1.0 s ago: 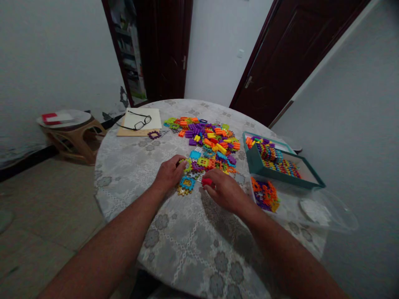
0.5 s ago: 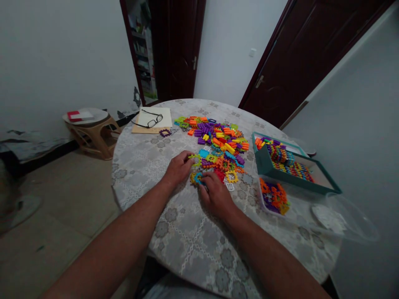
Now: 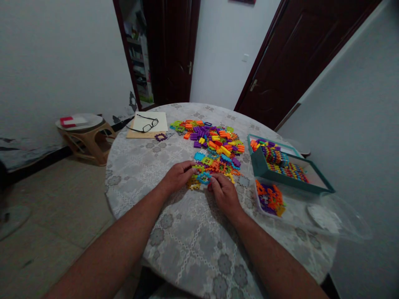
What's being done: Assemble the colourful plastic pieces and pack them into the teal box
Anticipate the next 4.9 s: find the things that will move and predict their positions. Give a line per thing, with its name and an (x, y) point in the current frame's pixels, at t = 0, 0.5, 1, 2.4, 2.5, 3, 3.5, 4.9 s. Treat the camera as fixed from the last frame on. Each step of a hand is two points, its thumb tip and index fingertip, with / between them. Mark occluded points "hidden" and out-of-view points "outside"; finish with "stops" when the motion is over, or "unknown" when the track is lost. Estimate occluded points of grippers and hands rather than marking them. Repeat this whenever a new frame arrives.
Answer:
stack of blue, yellow and red square pieces: (203, 177) (199, 173) (191, 160) (200, 182) (200, 182) (203, 185) stops
left hand: (197, 171)/(201, 169) (199, 175)/(201, 174) (192, 165)/(193, 163) (197, 185)/(203, 179) (197, 184)/(203, 180) (199, 191)/(203, 187) (198, 190)/(204, 182) (198, 187)/(204, 182)
right hand: (212, 179)/(207, 180) (208, 181)/(206, 176) (200, 194)/(196, 195) (205, 182)/(205, 186) (207, 182)/(204, 185) (216, 187)/(212, 181) (211, 186)/(206, 180) (216, 186)/(216, 185)

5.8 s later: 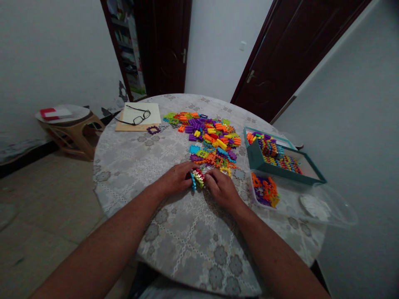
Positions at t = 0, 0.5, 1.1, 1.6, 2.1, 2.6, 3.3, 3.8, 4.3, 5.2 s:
stack of blue, yellow and red square pieces: (198, 179) (200, 176) (199, 175) (202, 175) (203, 176) (295, 135) (283, 149) stops
stack of purple, grey and yellow square pieces: hidden hidden hidden hidden hidden (194, 156) (194, 156) (194, 156) (194, 156) (199, 165)
left hand: (194, 179)/(201, 172) (192, 180)/(203, 173) (196, 178)/(199, 166) (198, 176)/(202, 168) (195, 179)/(202, 165) (199, 173)/(202, 160) (197, 173)/(202, 161) (197, 172)/(201, 161) (184, 163)/(188, 156) (198, 170)/(200, 165)
right hand: (207, 176)/(205, 180) (200, 183)/(198, 175) (200, 184)/(197, 171) (201, 182)/(199, 170) (202, 183)/(199, 174) (284, 139)/(285, 134) (284, 149)/(286, 152) (294, 144)/(289, 151) unknown

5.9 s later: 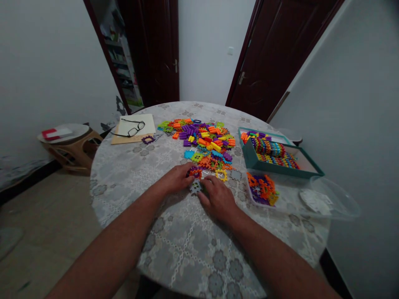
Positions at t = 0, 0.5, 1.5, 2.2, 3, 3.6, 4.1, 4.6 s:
stack of purple, grey and yellow square pieces: (195, 172) (192, 171) (200, 174) (202, 174) (191, 170) (200, 174) (202, 177) (208, 177)
green triangular piece: hidden (201, 191) (201, 191) (201, 191) (206, 188) (234, 183) (256, 179) (256, 179)
left hand: (193, 178)/(198, 172) (191, 174)/(197, 170) (200, 182)/(204, 175) (198, 181)/(200, 178) (193, 176)/(196, 171) (197, 181)/(203, 174) (200, 183)/(207, 178) (202, 183)/(209, 171)
right hand: (201, 194)/(200, 183) (213, 184)/(212, 188) (212, 183)/(206, 171) (211, 183)/(205, 168) (209, 191)/(206, 188) (259, 172)/(255, 169) (226, 183)/(221, 181) (216, 182)/(215, 181)

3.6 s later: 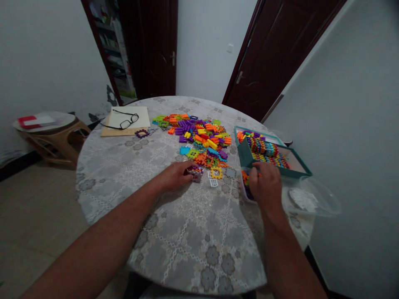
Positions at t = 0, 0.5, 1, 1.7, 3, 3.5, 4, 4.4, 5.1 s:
stack of purple, grey and yellow square pieces: (195, 171) (197, 174) (203, 174) (201, 175) (287, 141) hidden hidden hidden hidden
green triangular piece: (229, 181) (250, 178) stops
stack of orange and multicoloured square pieces: hidden hidden hidden hidden (206, 160) (206, 160) (206, 160) (206, 160) (197, 171)
left hand: (191, 178)/(198, 171) (195, 180)/(202, 175) (197, 180)/(205, 169) (197, 179)/(205, 169) (196, 173)/(203, 167) (196, 174)/(201, 169) (192, 170)/(196, 166) (184, 163)/(188, 158) (192, 176)/(196, 169)
right hand: (253, 171)/(250, 167) (220, 180)/(216, 179) (212, 179)/(210, 178) (206, 178)/(203, 177) (286, 141)/(289, 144) unknown

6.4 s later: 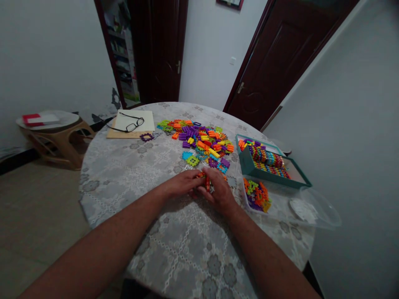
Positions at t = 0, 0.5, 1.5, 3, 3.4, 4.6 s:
stack of orange and multicoloured square pieces: (204, 179) (205, 176) (195, 171) (192, 165) (193, 165) (203, 175)
left hand: (209, 181)/(206, 186) (211, 181)/(209, 183) (195, 171)/(196, 162) (193, 167)/(194, 160) (193, 169)/(195, 161) (205, 180)/(207, 171)
right hand: (201, 187)/(203, 170) (211, 175)/(209, 170) (219, 181)/(218, 175) (211, 180)/(209, 173) (212, 178)/(211, 177) (209, 175)/(206, 169)

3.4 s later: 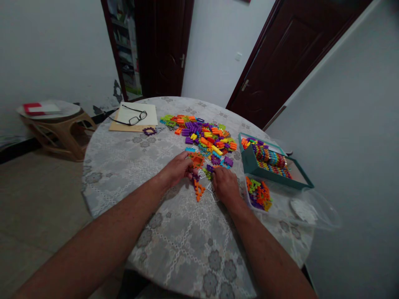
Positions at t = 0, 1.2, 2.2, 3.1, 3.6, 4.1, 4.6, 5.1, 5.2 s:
stack of orange and multicoloured square pieces: (196, 161) (206, 172) hidden (291, 165) stops
orange triangular piece: (199, 191) (199, 191) (199, 191) (199, 191) (199, 191) (199, 191) (199, 191) (206, 189) (209, 187)
left hand: (196, 165)/(198, 157) (208, 177)/(210, 168) (206, 165)/(202, 162) (204, 165)/(200, 164) (206, 164)/(201, 163) (189, 185)/(202, 171) (197, 182)/(201, 177) (204, 186)/(209, 182) (206, 187)/(211, 183)
right hand: (215, 175)/(213, 174) (212, 172)/(209, 166) unknown

